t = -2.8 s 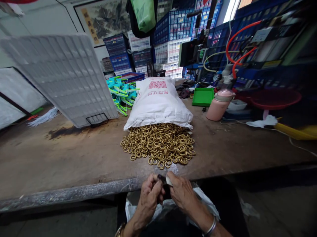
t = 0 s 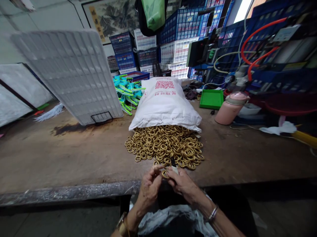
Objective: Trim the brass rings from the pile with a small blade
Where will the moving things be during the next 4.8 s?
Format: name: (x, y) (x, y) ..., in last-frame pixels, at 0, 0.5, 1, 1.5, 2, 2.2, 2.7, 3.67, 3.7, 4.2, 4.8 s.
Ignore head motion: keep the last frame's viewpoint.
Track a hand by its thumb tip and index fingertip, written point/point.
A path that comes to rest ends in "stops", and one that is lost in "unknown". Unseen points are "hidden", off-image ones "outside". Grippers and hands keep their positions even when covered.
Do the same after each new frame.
small blade with white handle: (174, 167) (171, 171) (174, 169) (171, 172) (152, 167) (150, 168) (150, 168) (152, 165) (152, 165) (158, 167) (162, 166)
brass ring: (165, 174) (162, 174) (165, 175) (163, 183) hidden hidden hidden hidden hidden hidden hidden
handful of brass rings: hidden hidden hidden hidden (145, 194) (143, 189) (142, 187) (142, 186) (142, 186) hidden hidden
left hand: (163, 174)/(164, 167) (164, 177)/(167, 181) (162, 175)/(164, 183) (162, 182)/(163, 190) (147, 178)/(149, 174) (144, 177)/(147, 178) (144, 174)/(144, 177) (144, 172)/(145, 175) (144, 172)/(145, 175) (150, 167)/(152, 171) (152, 171)/(154, 176)
right hand: (166, 170)/(170, 177) (165, 171)/(168, 180) (168, 170)/(169, 178) (178, 179)/(172, 176) (160, 168)/(156, 163) (160, 166)/(157, 165) (159, 167)/(157, 165) (161, 167)/(157, 163) (161, 167)/(158, 163) (159, 167)/(157, 167) (155, 166)/(157, 172)

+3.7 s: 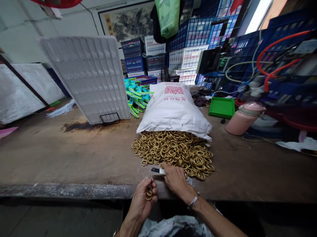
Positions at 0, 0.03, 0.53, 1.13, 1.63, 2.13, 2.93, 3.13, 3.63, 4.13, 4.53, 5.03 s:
small blade with white handle: (159, 170) (159, 171) (166, 173) (170, 172) (169, 176) (164, 181) (156, 170) (156, 170) (164, 166) (167, 170) (170, 170) (173, 173)
handful of brass rings: (149, 192) (149, 192) hidden hidden hidden hidden (144, 198) (143, 194) (148, 190) hidden hidden hidden
brass ring: hidden hidden hidden hidden hidden hidden hidden hidden hidden (157, 175) (161, 174) (165, 173)
left hand: (151, 177)/(152, 181) (151, 177)/(152, 181) (159, 172)/(160, 177) (161, 177)/(162, 183) (159, 177)/(161, 185) (157, 177)/(157, 182) (146, 180)/(149, 184) (144, 181)/(147, 177) (149, 175)/(150, 174) (157, 174)/(156, 182) (160, 175)/(160, 181) (166, 175)/(167, 184)
right hand: (168, 173)/(164, 169) (168, 173)/(164, 169) (167, 174)/(165, 174) (163, 173)/(165, 179) (162, 174)/(165, 181) (172, 187)/(164, 184) (164, 172)/(163, 171) (165, 168)/(164, 170) (162, 167)/(162, 172) (160, 170)/(161, 176) (163, 170)/(164, 177) (166, 171)/(168, 178)

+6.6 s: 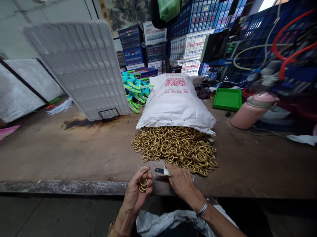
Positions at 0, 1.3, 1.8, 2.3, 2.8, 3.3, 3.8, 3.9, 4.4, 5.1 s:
small blade with white handle: (162, 171) (171, 169) (167, 175) (164, 176) (175, 179) (171, 174) (175, 178) (176, 179) (177, 177) (181, 175)
handful of brass rings: (143, 184) hidden hidden hidden (151, 190) (154, 195) (153, 187) (154, 189) (153, 195) (151, 204)
brass ring: hidden hidden hidden hidden hidden hidden (165, 180) (165, 181) (167, 181) (164, 199)
left hand: (143, 171)/(147, 169) (159, 173)/(161, 179) (158, 173)/(160, 180) (158, 174)/(159, 181) (152, 176)/(155, 179) (157, 180)/(157, 182) (164, 179)/(165, 188) (166, 182)/(166, 189) (162, 180)/(163, 186) (162, 193)/(160, 203)
right hand: (171, 173)/(167, 170) (163, 171)/(166, 175) (171, 177)/(167, 179) (176, 179)/(169, 174) (182, 182)/(176, 173) (178, 178)/(174, 174) (167, 176)/(170, 183) (167, 176)/(171, 184) (170, 175)/(171, 182) (186, 179)/(181, 177)

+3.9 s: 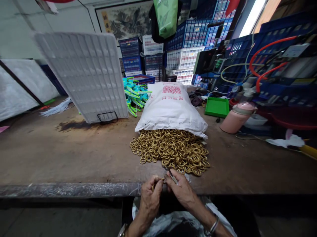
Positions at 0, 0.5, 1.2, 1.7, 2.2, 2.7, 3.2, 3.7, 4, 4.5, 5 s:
small blade with white handle: (173, 177) (174, 176) (177, 175) (173, 176) (176, 178) (175, 180) (173, 176) (168, 184) (167, 185) (173, 173) (172, 170)
handful of brass rings: (153, 187) (152, 192) (150, 201) hidden hidden hidden hidden hidden hidden hidden hidden
brass ring: (163, 180) (165, 180) (162, 195) hidden hidden hidden hidden hidden hidden hidden hidden
brass ring: hidden hidden (173, 176) (171, 178) (168, 180) (166, 183) (164, 181) (162, 180) (162, 180) (160, 191) (154, 195)
left hand: (164, 180)/(164, 187) (161, 178)/(161, 184) (161, 190)/(159, 199) (162, 202)/(157, 204) (164, 203)/(163, 206) (165, 181)/(165, 192) (162, 179)/(165, 188) (163, 180)/(163, 188) (162, 181)/(162, 189) (160, 184)/(162, 192) (154, 181)/(156, 187)
right hand: (165, 175)/(168, 183) (168, 174)/(169, 181) (182, 179)/(177, 177) (176, 178)/(176, 176) (179, 179)/(177, 179) (168, 179)/(170, 184) (167, 175)/(168, 182) (173, 190)/(167, 187) (174, 192)/(167, 188) (178, 177)/(177, 173) (177, 173)/(176, 170)

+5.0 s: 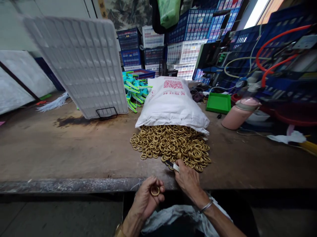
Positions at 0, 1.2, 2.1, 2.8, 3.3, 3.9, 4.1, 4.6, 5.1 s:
small blade with white handle: (173, 166) (172, 170) (171, 169) (165, 178) (168, 167) (168, 161) (173, 167) (170, 169) (168, 167)
brass ring: (155, 190) hidden hidden hidden hidden (148, 191) (149, 187) hidden hidden
brass ring: hidden (165, 175) (163, 174) (161, 171) (163, 185) (152, 184) hidden hidden hidden
brass ring: hidden hidden hidden hidden hidden (165, 164) (164, 164) (161, 174) (160, 173)
left hand: (156, 177)/(157, 183) (165, 173)/(165, 181) (164, 172)/(164, 179) (162, 172)/(160, 177) (161, 185)/(163, 193) (152, 176)/(154, 175) (152, 170)/(151, 175) (161, 174)/(160, 179) (160, 171)/(160, 177)
right hand: (178, 168)/(177, 166) (166, 170)/(168, 178) (164, 169)/(167, 179) (174, 182)/(167, 179) (176, 172)/(170, 170) (171, 164)/(167, 162) (168, 165)/(167, 169) (162, 170)/(165, 179) (161, 169)/(163, 177)

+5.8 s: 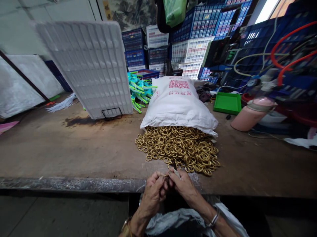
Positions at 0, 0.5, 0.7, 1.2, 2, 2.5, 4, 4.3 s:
small blade with white handle: (176, 171) (169, 178) (169, 179) (169, 170) (172, 173) (172, 173) (175, 175) (173, 179)
left hand: (164, 175)/(165, 182) (163, 173)/(163, 178) (163, 176)/(163, 183) (158, 175)/(160, 181) (154, 172)/(152, 177) (163, 174)/(163, 176) (167, 176)/(165, 181) (163, 174)/(161, 175)
right hand: (169, 171)/(171, 182) (175, 185)/(168, 181) (179, 185)/(171, 179) (176, 174)/(172, 169) (174, 176)/(174, 173) (178, 175)/(175, 174) (168, 174)/(170, 180) (166, 178)/(166, 179)

